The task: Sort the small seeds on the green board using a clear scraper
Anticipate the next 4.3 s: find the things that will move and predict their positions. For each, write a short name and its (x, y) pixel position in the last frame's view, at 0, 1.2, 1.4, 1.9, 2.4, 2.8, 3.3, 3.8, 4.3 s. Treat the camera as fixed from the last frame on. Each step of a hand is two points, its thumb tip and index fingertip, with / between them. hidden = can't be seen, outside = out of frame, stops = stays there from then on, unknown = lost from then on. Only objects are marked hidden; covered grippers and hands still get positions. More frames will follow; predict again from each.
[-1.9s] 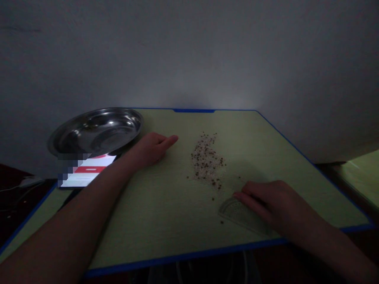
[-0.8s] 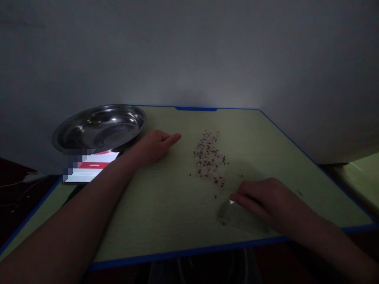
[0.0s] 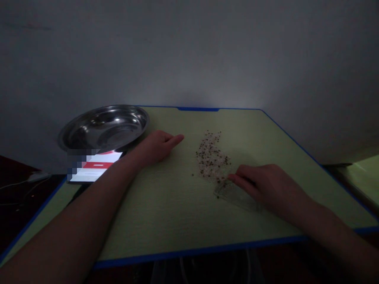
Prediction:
clear plastic protractor scraper: (238, 196) (247, 195) (252, 199) (250, 219) (242, 215) (242, 242) (247, 208) (248, 213) (236, 230)
small dark seed: (218, 197) (223, 193) (221, 215) (221, 221) (217, 216) hidden hidden hidden hidden
small dark seed: hidden hidden (223, 204) (223, 204) (223, 204) (223, 204) (222, 206) (218, 217) hidden
right hand: (229, 176)/(241, 187) (238, 175)/(248, 186) (244, 180)/(256, 192) (242, 198)/(251, 210) (234, 193)/(245, 204) (227, 225)/(243, 235) (240, 189)/(254, 201) (240, 195)/(251, 208) (223, 211)/(238, 224)

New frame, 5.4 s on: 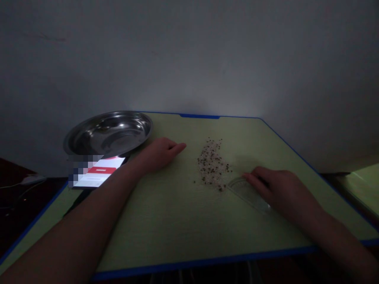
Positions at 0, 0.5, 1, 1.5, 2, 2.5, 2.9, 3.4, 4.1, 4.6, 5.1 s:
clear plastic protractor scraper: (250, 194) (250, 212) (247, 214) (246, 224) (238, 231) (196, 225) (214, 254) (239, 221) (232, 227) (237, 252) (248, 213)
small dark seed: hidden (210, 219) (210, 219) (205, 232) (188, 250) (188, 250) hidden hidden hidden hidden hidden
small dark seed: hidden (212, 217) (212, 217) (212, 217) (212, 217) (211, 217) (211, 217) (211, 217) (207, 236) hidden hidden
right hand: (243, 176)/(254, 187) (242, 192)/(255, 206) (239, 196)/(251, 207) (240, 205)/(249, 216) (230, 212)/(241, 224) (179, 211)/(197, 210) (193, 237)/(214, 228) (229, 201)/(241, 212) (222, 211)/(238, 221) (224, 233)/(242, 246) (240, 195)/(250, 204)

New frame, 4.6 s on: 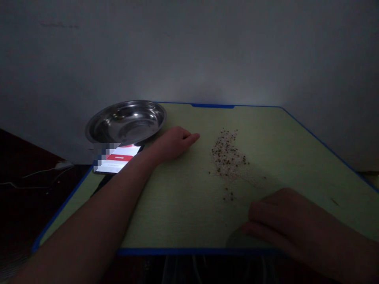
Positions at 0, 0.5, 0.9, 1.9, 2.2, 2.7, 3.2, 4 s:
clear plastic protractor scraper: (255, 243) (266, 206) (263, 210) (272, 212) (276, 207) (266, 221) (258, 223) (263, 205)
small dark seed: (232, 199) (232, 199) (232, 213) hidden hidden hidden hidden hidden
small dark seed: (232, 193) (232, 193) (232, 193) (232, 193) (232, 193) (232, 193) (232, 193) (227, 211)
small dark seed: hidden hidden hidden hidden (241, 202) (240, 225) hidden hidden
right hand: (242, 224)/(259, 237) (258, 186)/(267, 197) (255, 189)/(263, 201) (258, 188)/(269, 201) (262, 184)/(272, 196) (253, 199)/(267, 212) (246, 198)/(259, 215) (252, 185)/(264, 198)

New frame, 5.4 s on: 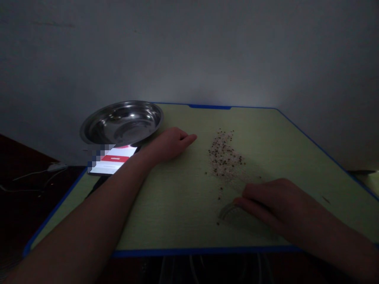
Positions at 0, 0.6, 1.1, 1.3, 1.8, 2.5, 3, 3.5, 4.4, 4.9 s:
clear plastic protractor scraper: (247, 219) (250, 228) (243, 243) (237, 228) (250, 192) (251, 206) (255, 205) (253, 219) (241, 204) (240, 236)
small dark seed: (218, 223) (214, 246) hidden hidden hidden hidden hidden hidden hidden hidden
small dark seed: (219, 199) (219, 199) (219, 199) (219, 199) (219, 199) (219, 199) (219, 199) (219, 199) (214, 206) hidden
small dark seed: (221, 189) (221, 189) (221, 189) (221, 189) (221, 189) (223, 207) (224, 201) (225, 229) hidden hidden
right hand: (235, 201)/(251, 215) (240, 209)/(257, 223) (230, 221)/(246, 235) (229, 204)/(240, 219) (242, 173)/(254, 185) (243, 189)/(256, 200) (247, 183)/(256, 195) (243, 197)/(255, 208) (232, 184)/(246, 196) (221, 221)/(244, 225)

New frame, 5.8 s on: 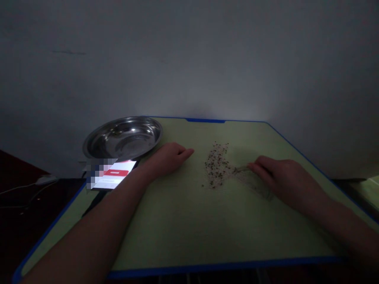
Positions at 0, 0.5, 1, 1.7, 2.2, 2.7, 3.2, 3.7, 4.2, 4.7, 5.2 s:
clear plastic protractor scraper: (250, 182) (252, 216) (251, 175) (220, 196) (230, 174) (229, 191) (233, 212) (229, 207) (210, 207) (215, 191) (215, 210)
small dark seed: (203, 185) (203, 185) (203, 185) (203, 185) (203, 185) (205, 201) (206, 201) (205, 214) (204, 206) (203, 200) (207, 221)
right hand: (249, 165)/(257, 174) (246, 201)/(259, 209) (243, 163)/(252, 167) (213, 179)/(219, 185) (220, 162)/(230, 168) (219, 181)/(234, 186) (222, 199)/(238, 202) (218, 197)/(234, 199) (195, 193)/(211, 191) (202, 178)/(217, 179) (199, 196)/(213, 192)

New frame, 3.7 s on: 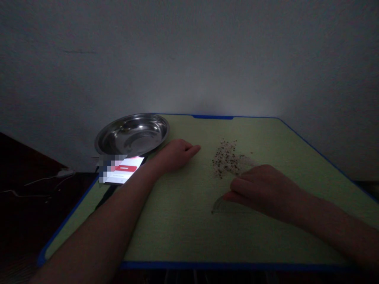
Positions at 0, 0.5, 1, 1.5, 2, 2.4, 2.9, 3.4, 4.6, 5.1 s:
clear plastic protractor scraper: (237, 206) (217, 205) (222, 189) (223, 208) (244, 233) (244, 174) (245, 181) (239, 202) (258, 173) (255, 183)
small dark seed: (213, 211) (211, 204) (210, 197) (215, 219) hidden hidden hidden hidden hidden hidden
small dark seed: hidden hidden hidden hidden hidden hidden (220, 194) (220, 208) hidden hidden
small dark seed: hidden hidden hidden hidden hidden hidden hidden hidden (236, 177) (225, 195)
right hand: (227, 196)/(242, 198) (202, 190)/(218, 189) (209, 175)/(225, 177) (206, 193)/(220, 190) (230, 219)/(251, 224) (235, 160)/(249, 169) (236, 168)/(250, 177) (228, 185)/(243, 193) (248, 159)/(266, 169) (243, 168)/(260, 177)

